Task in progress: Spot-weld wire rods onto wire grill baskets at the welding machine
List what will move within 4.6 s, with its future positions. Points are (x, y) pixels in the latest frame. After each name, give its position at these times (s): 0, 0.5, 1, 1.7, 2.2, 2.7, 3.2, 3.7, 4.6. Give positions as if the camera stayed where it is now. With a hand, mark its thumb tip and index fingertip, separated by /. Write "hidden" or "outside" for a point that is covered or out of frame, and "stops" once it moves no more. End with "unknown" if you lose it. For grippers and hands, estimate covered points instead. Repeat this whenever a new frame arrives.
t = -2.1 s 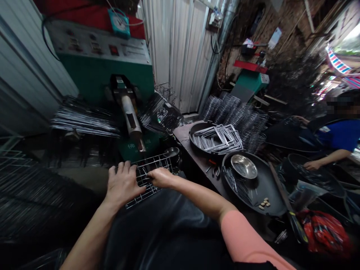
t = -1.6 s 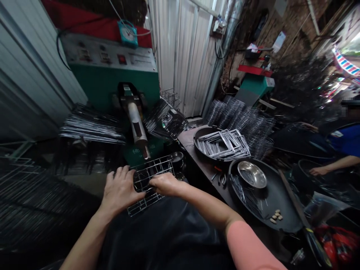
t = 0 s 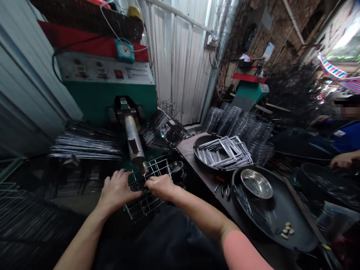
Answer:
wire grill basket: (146, 189) (145, 186) (142, 181) (140, 182) (139, 207) (117, 226) (115, 216) (120, 216) (120, 211)
left hand: (138, 190)/(132, 175) (136, 184)/(131, 172) (137, 178)/(131, 168) (128, 188)/(114, 176) (136, 210)/(127, 187) (138, 210)/(136, 189) (134, 207)/(135, 186) (136, 205)/(137, 185) (136, 195)/(136, 178)
right hand: (148, 188)/(147, 188) (151, 181)/(150, 179) (148, 174)/(149, 173) (182, 193)/(181, 193) (160, 207)/(157, 203) (146, 213)/(142, 208) (143, 209)/(140, 206) (146, 207)/(143, 206) (143, 197)/(141, 196)

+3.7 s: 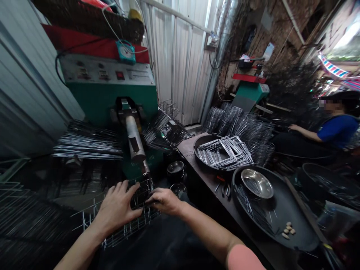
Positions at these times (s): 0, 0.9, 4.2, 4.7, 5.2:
left hand: (137, 204)/(138, 184) (137, 194)/(137, 177) unknown
right hand: (147, 206)/(144, 205) (144, 195)/(142, 195) (245, 211)/(248, 210) (259, 215)/(257, 211) (197, 207)/(192, 206)

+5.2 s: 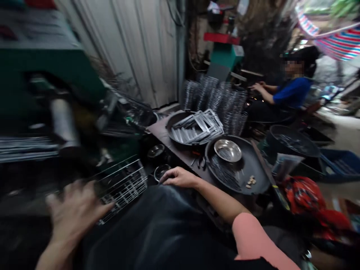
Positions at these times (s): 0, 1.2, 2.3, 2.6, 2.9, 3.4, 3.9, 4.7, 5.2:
wire grill basket: hidden (107, 187) (104, 177) (106, 174) (101, 172) (100, 172) (97, 190) (59, 220) (61, 214)
right hand: (163, 183)/(158, 184) (110, 191)/(112, 190) (103, 173)/(103, 173) (111, 166)/(111, 165) (104, 160)/(106, 160) (155, 177)/(152, 180) (130, 188)/(124, 184) (106, 202)/(100, 194) (105, 198)/(102, 196)

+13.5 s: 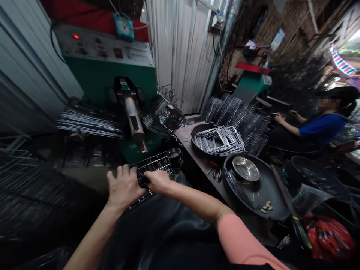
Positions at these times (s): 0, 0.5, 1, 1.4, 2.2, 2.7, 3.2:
wire grill basket: (147, 178) (146, 177) (145, 173) (147, 172) (146, 168) (144, 162) (143, 158)
left hand: (143, 181)/(134, 169) (141, 182)/(132, 166) (139, 177)/(133, 162) (139, 176)/(134, 161) (139, 167)/(136, 156) (138, 161)/(134, 150) (139, 155)/(134, 145)
right hand: (146, 183)/(144, 179) (150, 183)/(148, 182) (147, 178)/(148, 179) (148, 176)/(149, 177) (147, 167)/(147, 168) (149, 159)/(146, 158) (151, 150)/(150, 152)

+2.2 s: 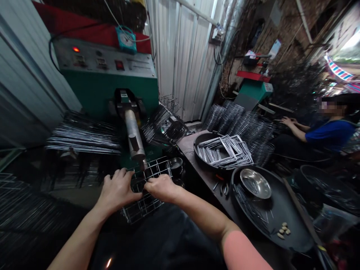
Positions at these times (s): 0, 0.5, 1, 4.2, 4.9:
wire grill basket: (146, 190) (144, 183) (142, 177) (114, 207) (112, 232)
left hand: (138, 190)/(135, 175) (137, 181)/(133, 168) (138, 174)/(133, 162) unknown
right hand: (147, 190)/(147, 190) (149, 179)/(146, 177) (152, 168)/(151, 169) (125, 193)/(133, 195) (123, 215)/(138, 211)

